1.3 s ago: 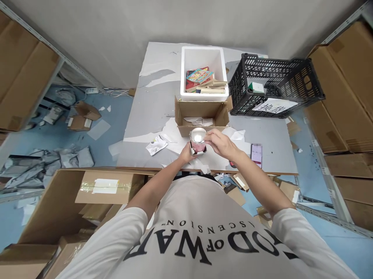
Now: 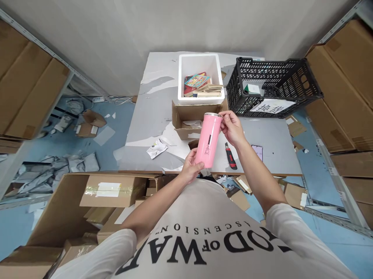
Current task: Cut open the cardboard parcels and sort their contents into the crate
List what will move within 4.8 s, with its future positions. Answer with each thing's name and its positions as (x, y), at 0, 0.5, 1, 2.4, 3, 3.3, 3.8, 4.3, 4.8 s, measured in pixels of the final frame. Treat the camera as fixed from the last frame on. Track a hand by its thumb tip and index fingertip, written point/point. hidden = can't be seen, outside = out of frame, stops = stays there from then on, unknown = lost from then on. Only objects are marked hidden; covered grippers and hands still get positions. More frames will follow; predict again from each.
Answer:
pink bottle: (209, 140) (207, 129) (212, 133) (204, 128) (203, 141) (193, 148) (192, 150) hidden hidden
small green and white box: (194, 145) (194, 145) (194, 145) (194, 145) (189, 151) (188, 151) (187, 151) (192, 150) (195, 149)
left hand: (203, 164)/(203, 150) (211, 158)/(194, 139) (197, 150)/(205, 149) (193, 152)/(185, 143) (199, 159)/(193, 144) (199, 159)/(193, 145) (197, 158)/(192, 145) (197, 158)/(194, 144) (195, 153)/(195, 145)
right hand: (225, 114)/(220, 116) (212, 106)/(211, 103) unknown

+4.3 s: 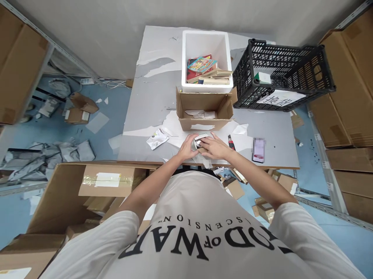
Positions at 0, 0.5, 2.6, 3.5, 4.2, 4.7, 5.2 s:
small green and white box: (199, 143) (201, 141) (272, 79) (275, 77) stops
taped brown cardboard parcel: (205, 110) (205, 110) (205, 110) (205, 113) (204, 129) stops
left hand: (201, 150)/(198, 136) (200, 145)/(200, 137) (187, 150)/(185, 148) (186, 132)/(181, 127) unknown
right hand: (201, 155)/(199, 146) (205, 145)/(203, 139) (277, 70)/(276, 78) (222, 131)/(221, 131) (229, 140)/(225, 137) (223, 149)/(222, 144) (229, 127)/(226, 134)

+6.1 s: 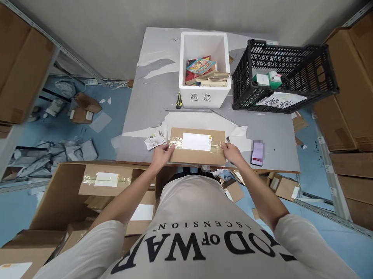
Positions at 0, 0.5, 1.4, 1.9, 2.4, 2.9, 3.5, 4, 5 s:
taped brown cardboard parcel: (198, 145) (199, 136) stops
red and black utility knife: (228, 141) (223, 134) (215, 122) (191, 132) (238, 137) (243, 141) (236, 150) stops
left hand: (174, 145)/(173, 148) (182, 138)/(179, 136) (195, 154)/(195, 143) (195, 154)/(195, 143) (194, 152)/(195, 143) (195, 153)/(194, 143) (191, 152)/(191, 143) (167, 131)/(160, 129) (173, 143)/(177, 145)
right hand: (222, 142)/(222, 150) (221, 132)/(220, 137) (220, 133)/(220, 121) (199, 136)/(187, 133) (247, 140)/(230, 136) (246, 147)/(247, 142) (218, 145)/(222, 134) stops

